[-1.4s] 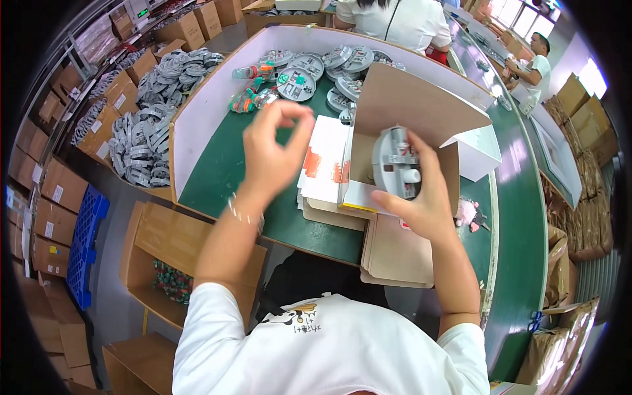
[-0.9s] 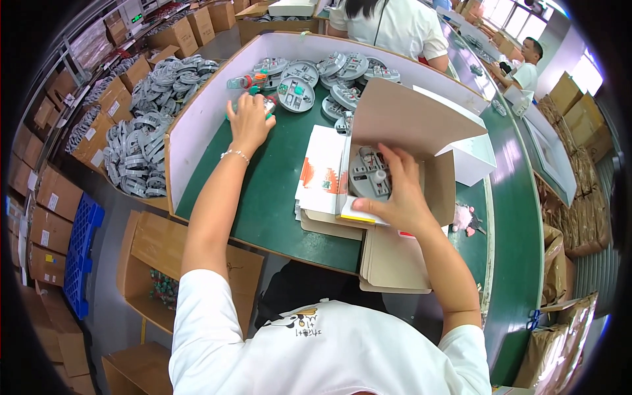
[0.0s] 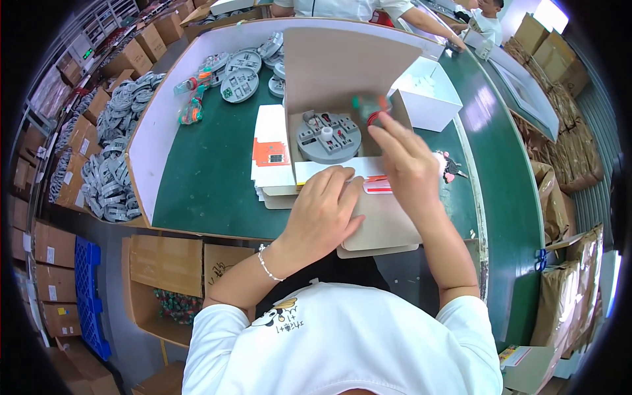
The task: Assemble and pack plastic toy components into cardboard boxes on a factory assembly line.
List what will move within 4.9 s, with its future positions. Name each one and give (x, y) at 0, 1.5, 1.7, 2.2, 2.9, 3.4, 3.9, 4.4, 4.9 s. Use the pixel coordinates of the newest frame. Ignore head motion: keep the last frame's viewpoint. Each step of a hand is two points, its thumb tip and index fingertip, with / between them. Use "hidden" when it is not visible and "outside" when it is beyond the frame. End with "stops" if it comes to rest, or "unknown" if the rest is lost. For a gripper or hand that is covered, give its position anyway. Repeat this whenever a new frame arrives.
printed cardboard toy box: (346, 128) (472, 134) (530, 183) (532, 218) (548, 255) stops
printed cardboard toy box: (273, 148) (273, 148) (273, 148) (273, 148) (333, 156) (319, 132) (362, 136) (369, 162) (348, 153)
gray round plastic toy base: (329, 137) hidden (512, 177) (516, 216) (534, 247) stops
green and orange toy drill: (372, 109) (472, 157) (523, 198) (526, 213) (533, 274) stops
left hand: (357, 215)/(361, 183) (345, 166)/(331, 129) (273, 155)/(246, 130) (284, 160)/(253, 134) (299, 172)/(254, 129) (279, 166)/(276, 120) (299, 170)/(258, 124) (320, 198)/(337, 164) (307, 174)/(309, 134)
right hand: (387, 151)/(385, 128) (481, 198)/(481, 190) (517, 228)/(521, 222) (531, 234)/(544, 239) (337, 138)/(348, 127) (373, 95)/(372, 95) (429, 177)/(437, 171) (395, 179)/(414, 132) (390, 158)/(402, 109)

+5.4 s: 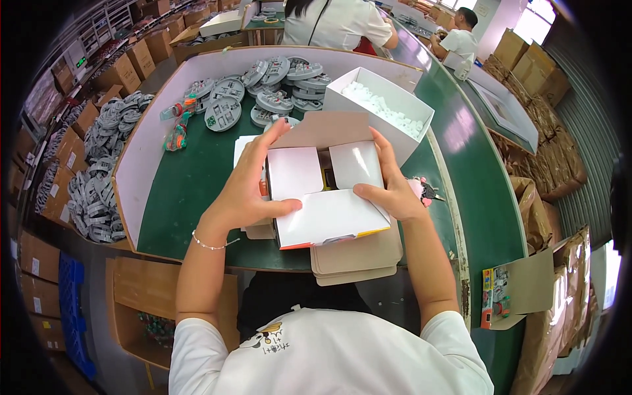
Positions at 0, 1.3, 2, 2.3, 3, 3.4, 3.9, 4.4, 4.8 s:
printed cardboard toy box: (328, 188) (330, 197) (333, 120) (321, 161) (327, 173) (328, 174) (327, 170) (307, 164) (307, 164)
left hand: (299, 203)/(283, 122) (312, 254)/(320, 179) (329, 229)/(257, 135) (305, 225)/(270, 192) (300, 230)/(292, 225) (297, 231)/(288, 224) (297, 239)/(287, 218) (237, 124)/(209, 108) (242, 121)/(207, 111)
right hand: (355, 185)/(363, 135) (341, 186)/(336, 145) (391, 193)/(383, 165) (352, 213)/(321, 205) (347, 225)/(344, 221) (328, 230)/(325, 224) (363, 216)/(362, 213) (387, 128)/(390, 125) (398, 111)/(400, 114)

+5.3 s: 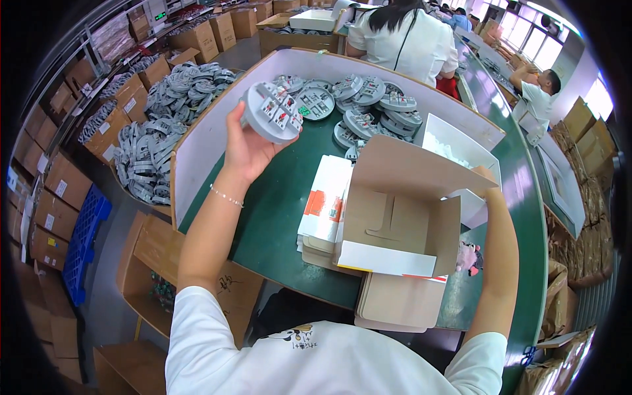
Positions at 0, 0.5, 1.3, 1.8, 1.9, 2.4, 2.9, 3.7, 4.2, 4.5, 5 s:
printed cardboard toy box: (400, 217) (400, 217) (400, 217) (400, 217) (400, 217) (400, 217) (409, 225) (409, 226) (508, 235) (539, 315) (521, 392)
printed cardboard toy box: (324, 202) (324, 202) (324, 202) (324, 202) (324, 202) (324, 202) (324, 202) (324, 202) (324, 202) (324, 202) (390, 231)
gray round plastic toy base: (274, 113) (316, 240) (402, 278) (375, 220) (371, 219) (375, 212) (375, 212) (373, 218) hidden hidden hidden
green and orange toy drill: (253, 126) (253, 126) (253, 126) (260, 115) (257, 115) (315, 193) (425, 238) (424, 250) (494, 257) (524, 318) (522, 340)
small white plastic cap: hidden (457, 259) (418, 303) (377, 221) (370, 225) (372, 225) (372, 225) (371, 223) hidden hidden hidden
left hand: (243, 100)/(282, 100) (274, 292)/(315, 177) (380, 330)/(391, 221) (271, 128)/(256, 110) (267, 132)/(251, 115) (281, 189)/(286, 150) (374, 272)/(373, 247) (353, 253)/(339, 216) (388, 259)/(387, 209) (330, 213)/(311, 182) (330, 205)/(315, 179)
right hand: (467, 184)/(469, 184) (462, 267)/(464, 237) (365, 346)/(415, 237) (361, 244)/(374, 198) (358, 242)/(368, 199) (381, 237)/(400, 191) (416, 248)/(432, 226) (449, 240)/(445, 232) (499, 274)/(495, 264) (521, 337)/(520, 334) (531, 326)/(541, 327)

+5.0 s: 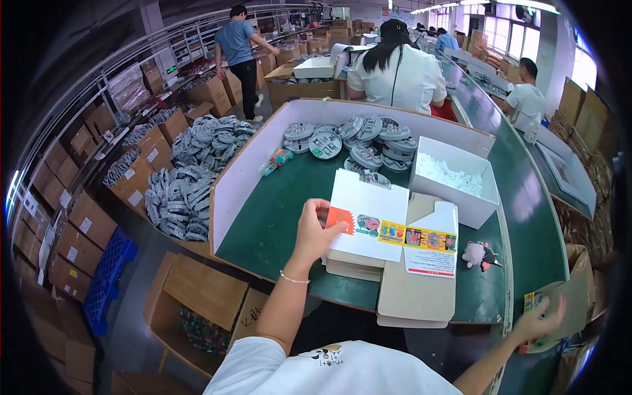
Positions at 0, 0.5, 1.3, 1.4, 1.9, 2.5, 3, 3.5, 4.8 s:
printed cardboard toy box: (395, 235) (396, 237) (412, 199) (420, 224) (418, 245) (396, 239) (395, 240) (394, 232) (392, 239)
green and orange toy drill: (543, 312) (530, 344) stops
left hand: (343, 223)/(329, 203) (336, 214)/(334, 192) (363, 230)/(341, 178) (368, 237)/(345, 191) (366, 268)/(390, 246) (365, 250)/(374, 216) (361, 245)/(372, 198) (368, 232)/(354, 156) (372, 271)/(401, 193)
right hand: (551, 299)/(562, 297) (406, 234)/(410, 214) (468, 248)/(472, 248) (463, 262)/(471, 256) (433, 264)/(463, 224) (436, 234)/(446, 201) (421, 243)/(435, 187) (417, 220)/(428, 191) (398, 223)/(406, 202)

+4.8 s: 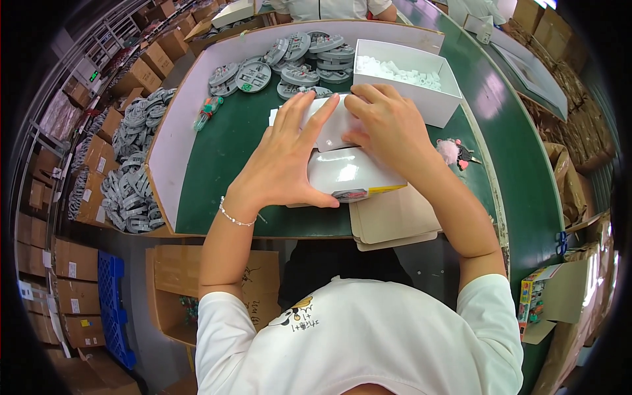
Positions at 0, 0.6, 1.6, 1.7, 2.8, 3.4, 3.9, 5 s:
printed cardboard toy box: (344, 153) (345, 156) (359, 103) (356, 114) (361, 128) (352, 119) (349, 104) (349, 104)
gray round plastic toy base: hidden hidden hidden hidden hidden hidden (303, 99) (269, 90)
left hand: (332, 196)/(338, 96) (334, 196)/(329, 91) (340, 172)/(285, 127) (342, 177)/(300, 134) (340, 183)/(329, 181) (336, 178)/(317, 158) (306, 102)/(293, 100) (246, 118)/(239, 108)
right hand: (347, 134)/(350, 108) (341, 133)/(355, 109) (382, 152)/(352, 136) (379, 159)/(349, 145) (386, 177)/(382, 172) (387, 151)/(390, 140) (405, 81)/(404, 73) (358, 100)/(353, 77)

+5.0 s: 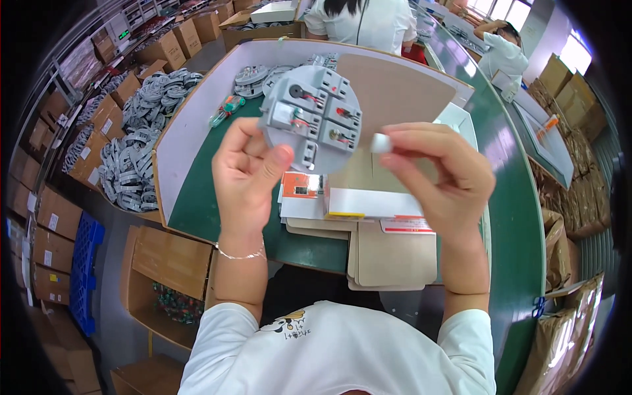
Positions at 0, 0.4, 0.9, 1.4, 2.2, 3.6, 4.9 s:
printed cardboard toy box: (385, 158) (385, 158) (385, 158) (385, 158) (378, 167) (535, 282) (526, 312)
gray round plastic toy base: (311, 118) (343, 179) (354, 167) (345, 174) (349, 169) (524, 277) (513, 306)
green and orange toy drill: (226, 110) (226, 110) (229, 106) (230, 111) (410, 166) (521, 306) (513, 328)
small white plastic cap: (380, 143) (360, 202) (352, 186) (348, 178) (352, 166) hidden hidden
left hand: (282, 143)/(275, 127) (312, 191)/(308, 172) (245, 122)/(233, 108) (225, 120)/(222, 114) (408, 196)/(407, 181) (268, 211)/(265, 214) (255, 219)/(253, 231)
right hand: (396, 156)/(400, 133) (361, 224)/(366, 182) (341, 192)/(365, 136) (332, 199)/(353, 146) (429, 206)/(420, 183) (514, 317)/(509, 321) (359, 306)/(350, 308)

